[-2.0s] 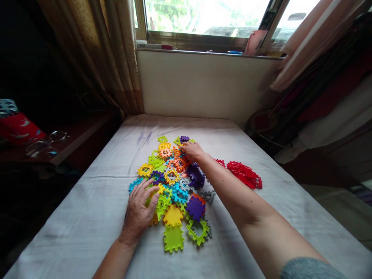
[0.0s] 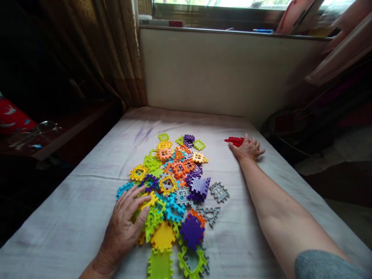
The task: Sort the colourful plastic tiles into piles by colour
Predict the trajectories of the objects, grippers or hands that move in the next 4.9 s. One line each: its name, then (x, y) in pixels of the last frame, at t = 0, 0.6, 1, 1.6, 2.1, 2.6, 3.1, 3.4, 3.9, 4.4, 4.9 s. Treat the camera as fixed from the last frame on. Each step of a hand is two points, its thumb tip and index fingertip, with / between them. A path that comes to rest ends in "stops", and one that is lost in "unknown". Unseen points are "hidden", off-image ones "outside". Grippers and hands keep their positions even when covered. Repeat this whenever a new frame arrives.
solid green square tile: (160, 264) (160, 264) (161, 272) outside outside outside outside (215, 210) (252, 208) (251, 212) (261, 230)
green window tile: hidden hidden hidden hidden hidden hidden (136, 221) (136, 221) (134, 223) (136, 222) (170, 239)
green frame tile: (193, 261) (193, 261) (190, 253) (189, 216) stops
left hand: (145, 208)/(150, 199) (147, 212)/(151, 201) (173, 255)/(174, 219) (129, 236)/(128, 217) (131, 241)/(132, 233) (126, 241)/(129, 226) (136, 237)/(135, 209) (137, 235)/(136, 206) (137, 239)/(133, 212) (136, 238)/(135, 209) (172, 254)/(168, 223)
right hand: (231, 142)/(245, 135) (225, 177)/(229, 162) (182, 263)/(183, 216) (204, 232)/(197, 223) (173, 257)/(170, 244) (151, 263)/(155, 248) (171, 259)/(173, 243) (216, 217)/(221, 206) (245, 206)/(250, 204) (247, 206)/(246, 199) (180, 248)/(177, 233)

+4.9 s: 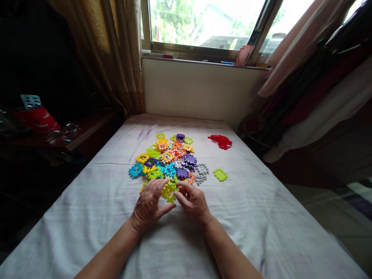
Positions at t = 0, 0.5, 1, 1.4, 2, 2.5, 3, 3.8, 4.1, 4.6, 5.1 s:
green window tile: (170, 191) (222, 173) (222, 174) (222, 174) (222, 174) hidden hidden hidden hidden hidden hidden
green cut-out tile: hidden hidden (152, 177) (146, 178) (168, 186) (226, 169) (224, 173) hidden hidden hidden hidden
green cut-out tile: hidden hidden hidden hidden hidden hidden (155, 183) (176, 185) (175, 184) (224, 170) (225, 172)
left hand: (171, 202)/(168, 181) (150, 183)/(151, 174) (153, 185)/(154, 177) (145, 181)/(146, 177) (161, 190)/(159, 187) (153, 184)/(152, 182) (153, 185)/(154, 181) (166, 193)/(171, 190) (168, 194)/(173, 191) (163, 191)/(168, 181) (147, 181)/(149, 175)
right hand: (176, 192)/(174, 187) (228, 172)/(227, 171) (225, 174)/(224, 172) (216, 174)/(212, 171) (176, 191)/(175, 192) (228, 171)/(228, 173) (233, 176)/(234, 175) (186, 185)/(183, 184) (179, 189)/(177, 182) (223, 172)/(226, 168) (208, 174)/(207, 174)

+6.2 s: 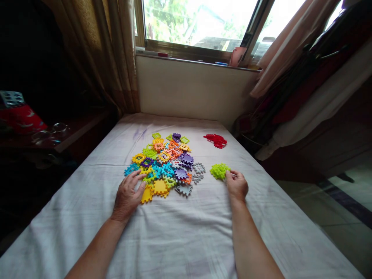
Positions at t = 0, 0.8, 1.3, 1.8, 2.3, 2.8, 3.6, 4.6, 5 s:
green triangle tile: (171, 182) (168, 182) (235, 169) (226, 171) hidden hidden hidden hidden hidden
green cut-out tile: hidden hidden (150, 174) (145, 173) (172, 188) (229, 170) (223, 171) hidden hidden
green triangle tile: hidden hidden hidden hidden hidden (147, 183) (149, 185) (171, 189) (225, 166)
left hand: (144, 182)/(145, 176) (143, 181)/(147, 176) (145, 182)/(148, 176) (147, 183)/(148, 180) (166, 195)/(170, 192) (140, 184)/(142, 179) (146, 186)/(148, 183) (167, 195)/(170, 189) (161, 192)/(163, 183)
right hand: (228, 170)/(230, 172) (172, 185)/(169, 183) (237, 169)/(236, 169) (235, 171)/(232, 170) (178, 186)/(176, 182) (234, 168)/(233, 169) (231, 171)/(229, 170) (177, 191)/(175, 194) (227, 167)/(226, 169)

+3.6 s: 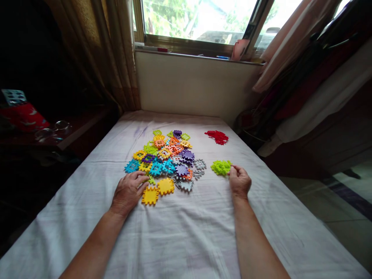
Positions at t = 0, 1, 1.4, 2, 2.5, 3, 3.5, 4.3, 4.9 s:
green triangle tile: (150, 181) (171, 184) (226, 161) (227, 165) hidden hidden hidden hidden hidden
green cut-out tile: hidden hidden hidden hidden (143, 160) (143, 160) (141, 158) (199, 169) (230, 166)
purple frame tile: (149, 159) (149, 159) (149, 159) (149, 159) (164, 171) (149, 174) stops
left hand: (147, 182)/(149, 179) (168, 190)/(171, 185) (162, 188)/(164, 179) (149, 166)/(146, 157) (157, 174)/(160, 167) (142, 166)/(142, 158) (138, 156)/(139, 154) (190, 176)/(192, 169) (167, 182)/(168, 172)
right hand: (232, 167)/(230, 165) (177, 186)/(176, 189) (228, 162)/(227, 165) (230, 165)/(228, 166) (227, 164)/(224, 166) (229, 165)/(226, 165) (230, 164)/(226, 164) (205, 168)/(201, 166) (229, 164)/(232, 164)

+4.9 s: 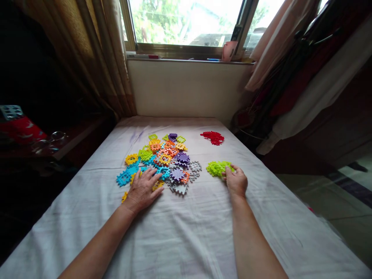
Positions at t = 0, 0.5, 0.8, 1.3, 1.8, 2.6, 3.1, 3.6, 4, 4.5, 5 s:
solid green square tile: (145, 154) (146, 154) (145, 155) (175, 171) (223, 161) (221, 167) hidden hidden hidden hidden hidden
green triangle tile: hidden hidden hidden (144, 153) (144, 153) (144, 154) (157, 161) (203, 159) (223, 166) (223, 164) hidden
solid green square tile: hidden hidden hidden hidden hidden (147, 157) (147, 157) (147, 157) (147, 157) (147, 157) (184, 173)
left hand: (161, 187)/(162, 176) (143, 162)/(145, 158) (144, 161)/(145, 161) (172, 169)/(171, 169) (161, 162)/(160, 162) (141, 157)/(144, 154) (156, 161)/(156, 160) (164, 173)/(163, 168) (140, 165)/(140, 160) (149, 159)/(147, 156) (179, 182)/(179, 160)
right hand: (224, 165)/(228, 165) (229, 163)/(228, 166) (231, 164)/(229, 165) (190, 174)/(188, 172) (226, 163)/(226, 164) (231, 164)/(230, 167) (199, 171)/(196, 169) (210, 165)/(208, 169) (226, 163)/(224, 171) (227, 163)/(223, 171) (198, 170)/(197, 170)

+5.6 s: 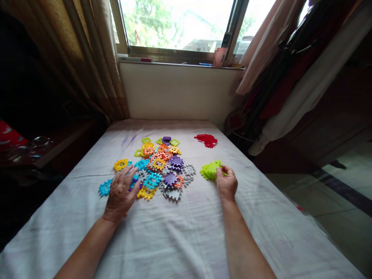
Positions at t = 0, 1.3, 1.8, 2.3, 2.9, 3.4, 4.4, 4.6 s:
green cut-out tile: hidden hidden hidden (137, 166) (143, 163) (214, 164) hidden hidden
orange window tile: hidden (146, 160) (143, 165) (143, 183) stops
left hand: (138, 181)/(138, 168) (104, 180)/(103, 173) stops
right hand: (218, 167)/(219, 166) (152, 166)/(150, 164) (141, 172)/(142, 160) (140, 166)/(139, 166) (146, 162)/(145, 160) (211, 161)/(214, 157) (200, 153)/(202, 147) (186, 148)/(186, 144)

